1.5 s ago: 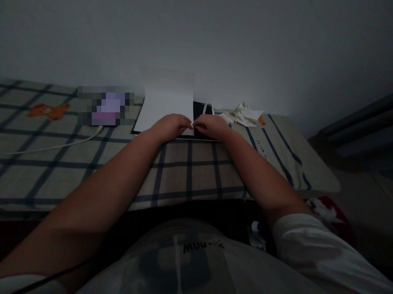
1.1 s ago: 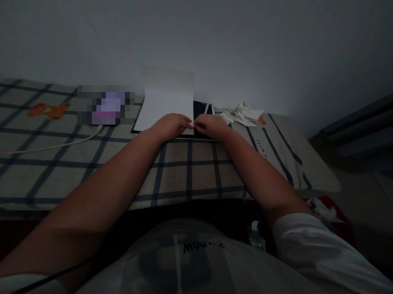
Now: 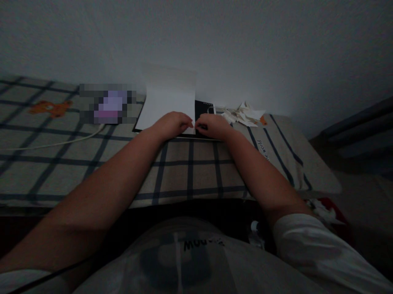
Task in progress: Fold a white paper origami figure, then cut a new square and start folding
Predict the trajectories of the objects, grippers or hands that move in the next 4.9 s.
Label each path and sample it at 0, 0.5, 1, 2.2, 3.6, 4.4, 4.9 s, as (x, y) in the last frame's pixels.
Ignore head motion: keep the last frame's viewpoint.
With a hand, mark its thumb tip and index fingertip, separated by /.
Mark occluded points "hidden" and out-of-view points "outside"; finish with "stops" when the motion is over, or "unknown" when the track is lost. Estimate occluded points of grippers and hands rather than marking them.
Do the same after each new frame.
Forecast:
white paper sheet: (170, 100) (170, 101) (169, 99) (169, 98) (167, 119) stops
perforated paper strip: (214, 108) (212, 106) (212, 107) (211, 107) (200, 112) (202, 120) (201, 121)
left hand: (188, 126)/(192, 127) (188, 126)/(192, 127) (187, 125)/(191, 127) (187, 124)/(192, 126) (199, 124)/(198, 113) (193, 124)/(193, 122) (188, 127)/(193, 123)
right hand: (198, 128)/(195, 129) (198, 129)/(195, 129) (198, 129)/(196, 131) (199, 132)/(195, 133) (203, 97)/(204, 101) (209, 111)/(210, 113) (211, 118)/(211, 119)

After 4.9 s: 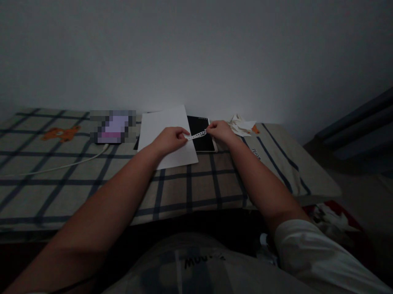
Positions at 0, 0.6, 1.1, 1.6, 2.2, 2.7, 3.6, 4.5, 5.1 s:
perforated paper strip: (198, 135) (201, 129) (191, 134) (192, 132) (194, 136) (191, 136) (191, 136) (190, 141) (190, 140)
left hand: (186, 141)/(190, 137) (182, 119)/(182, 123) (192, 129)/(190, 131) (195, 126)/(193, 130) (194, 131)/(193, 134) (195, 129)/(192, 133) (195, 129)/(191, 133) stops
right hand: (208, 131)/(207, 132) (197, 120)/(204, 121) (191, 123)/(196, 125) (189, 121)/(193, 124) (190, 125)/(194, 123) (190, 125)/(193, 122) (190, 123)/(192, 125) (191, 127)/(194, 130) (191, 127)/(194, 130)

